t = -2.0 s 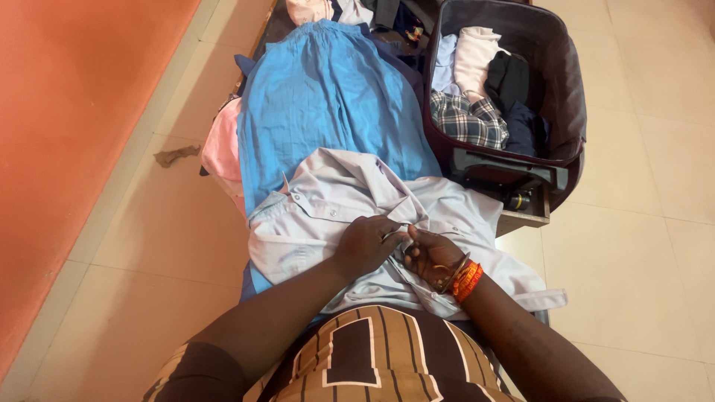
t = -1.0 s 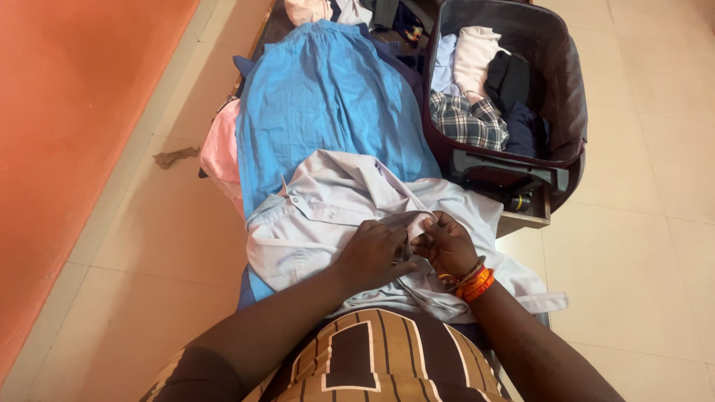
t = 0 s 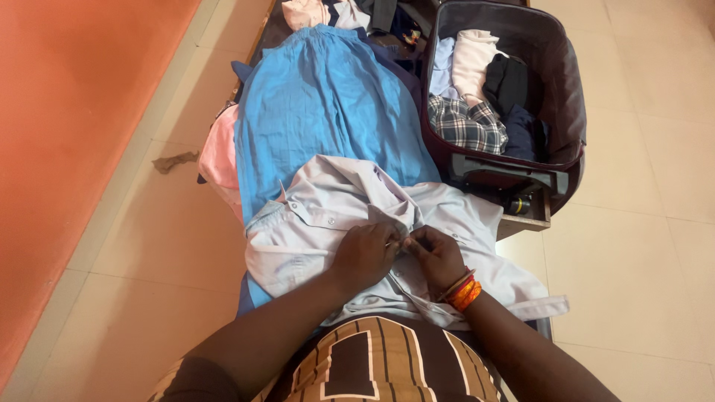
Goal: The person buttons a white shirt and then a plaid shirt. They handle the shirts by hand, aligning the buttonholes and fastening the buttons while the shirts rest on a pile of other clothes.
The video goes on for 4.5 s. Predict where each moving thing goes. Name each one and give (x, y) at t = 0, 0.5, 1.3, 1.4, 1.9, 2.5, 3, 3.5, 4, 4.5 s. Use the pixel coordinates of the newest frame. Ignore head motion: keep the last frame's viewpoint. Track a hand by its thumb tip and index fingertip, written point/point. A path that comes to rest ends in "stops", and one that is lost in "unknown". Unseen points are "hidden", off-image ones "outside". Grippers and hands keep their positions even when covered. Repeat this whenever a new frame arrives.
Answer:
left hand: (396, 245)/(393, 237) (400, 245)/(399, 240) (400, 246)/(398, 242) (400, 241)/(398, 238) (398, 238)/(399, 237) (404, 249)/(402, 249) (402, 244)/(405, 245) (397, 237)/(397, 241) (399, 236)/(404, 241) (407, 284)/(413, 275)
right hand: (408, 242)/(405, 244) (413, 235)/(409, 243) (407, 241)/(407, 249) (409, 239)/(407, 247) (412, 235)/(409, 244) (409, 236)/(404, 246) (408, 237)/(409, 242) (399, 250)/(405, 246) (411, 240)/(411, 240) (427, 236)/(423, 235)

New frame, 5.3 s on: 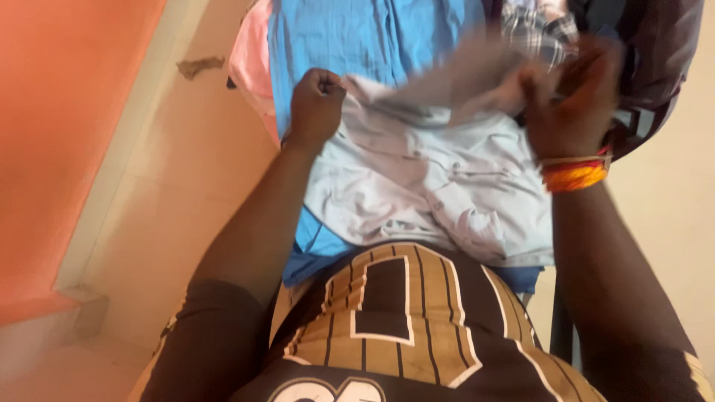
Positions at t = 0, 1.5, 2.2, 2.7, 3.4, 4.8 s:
left hand: (342, 88)/(336, 83) (424, 155)/(416, 148) (424, 179)/(421, 169) (424, 177)/(420, 168) (421, 175)/(418, 167) (407, 188)/(416, 170)
right hand: (527, 75)/(557, 57) (433, 166)/(432, 164) (428, 171)/(423, 177) (428, 172)/(420, 178) (424, 171)/(418, 182) (464, 153)/(455, 158)

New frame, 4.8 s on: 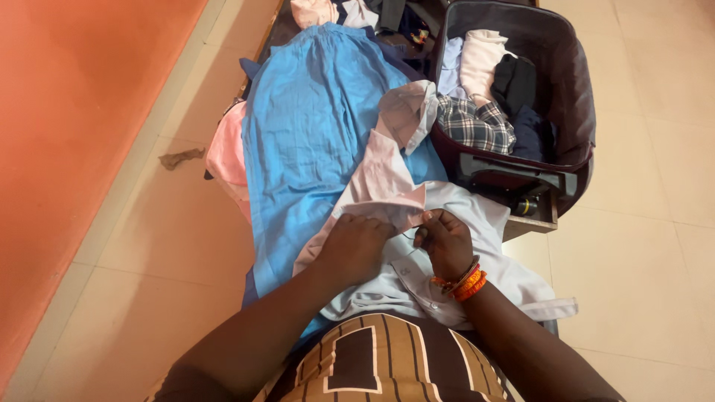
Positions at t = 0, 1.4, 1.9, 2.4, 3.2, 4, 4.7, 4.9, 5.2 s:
left hand: (381, 254)/(387, 236) (399, 245)/(394, 236) (397, 237)/(391, 232) (392, 234)/(391, 232) (397, 244)/(393, 245) (385, 222)/(388, 224) (414, 273)/(413, 270) (385, 234)/(373, 229) (375, 233)/(378, 213)
right hand: (429, 216)/(422, 221) (405, 232)/(404, 235) (402, 234)/(397, 239) (406, 231)/(398, 235) (407, 233)/(398, 235) (403, 225)/(399, 231) (412, 231)/(393, 235) (429, 213)/(424, 221) (442, 207)/(436, 209)

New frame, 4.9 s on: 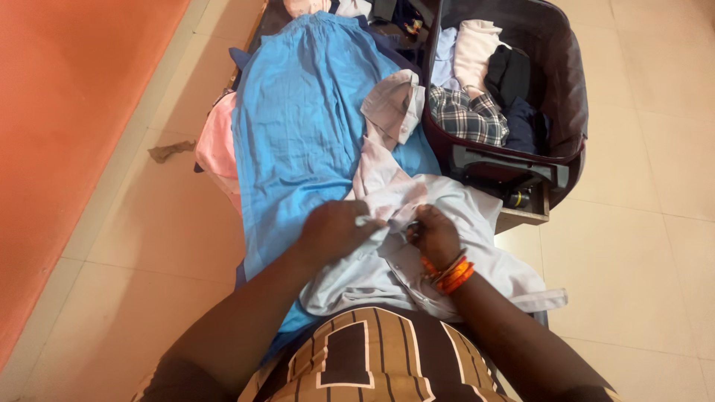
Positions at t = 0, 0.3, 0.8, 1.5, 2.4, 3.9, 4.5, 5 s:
left hand: (378, 227)/(366, 222) (368, 226)/(372, 206) (390, 239)/(388, 228) (391, 236)/(380, 223) (387, 235)/(389, 232) (384, 225)/(384, 227) (386, 223)/(387, 221) (391, 234)/(386, 235)
right hand: (422, 207)/(417, 215) (436, 201)/(429, 203) (427, 206)/(422, 193) (398, 228)/(401, 230) (402, 226)/(399, 230) (392, 231)/(397, 234) (395, 228)/(399, 231) (425, 204)/(419, 208)

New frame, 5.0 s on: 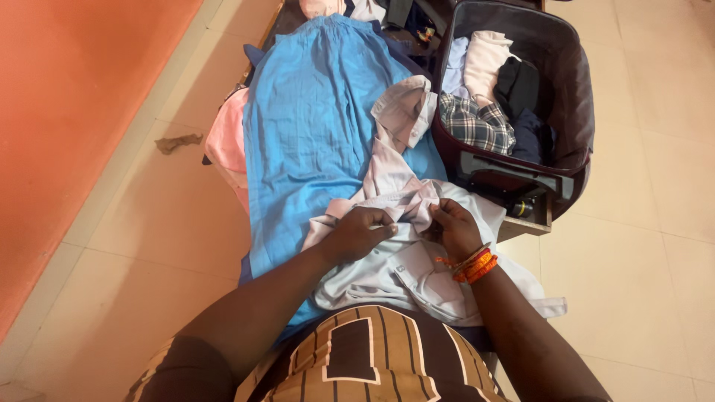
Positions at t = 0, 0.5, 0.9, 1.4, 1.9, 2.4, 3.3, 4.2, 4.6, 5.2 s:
left hand: (397, 232)/(392, 233) (390, 242)/(403, 217) (395, 240)/(393, 237) (393, 234)/(390, 234) (395, 234)/(393, 229) (396, 235)/(396, 232) (404, 239)/(387, 240) (398, 231)/(394, 230) (400, 232)/(395, 229) (399, 225)/(398, 223)
right hand: (432, 205)/(425, 208) (432, 209)/(429, 207) (410, 223)/(417, 194) (406, 236)/(411, 235) (408, 231)/(411, 230) (405, 245)/(404, 239) (408, 224)/(409, 225) (406, 226)/(407, 224) (401, 233)/(402, 233) (406, 226)/(407, 226)

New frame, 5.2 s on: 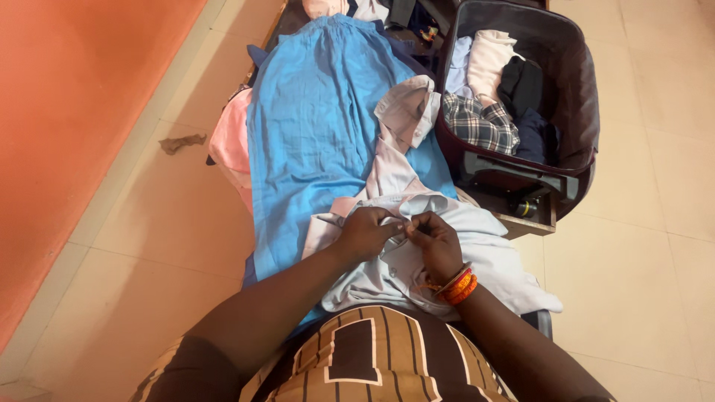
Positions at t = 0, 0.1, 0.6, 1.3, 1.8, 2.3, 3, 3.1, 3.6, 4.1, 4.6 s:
left hand: (402, 226)/(402, 224) (403, 225)/(401, 225) (400, 228)/(405, 227) (415, 266)/(419, 258) (420, 255)/(407, 245) (403, 225)/(406, 223) (411, 219)/(404, 234) (410, 219)/(405, 233) (413, 230)/(407, 237) (414, 224)/(413, 231) (412, 227)/(413, 230)
right hand: (410, 227)/(411, 227) (412, 224)/(412, 225) (412, 220)/(409, 224) (421, 215)/(418, 217) (435, 202)/(434, 204) (410, 233)/(419, 222) (406, 237)/(415, 238) (412, 227)/(417, 232) (417, 221)/(420, 226) stops

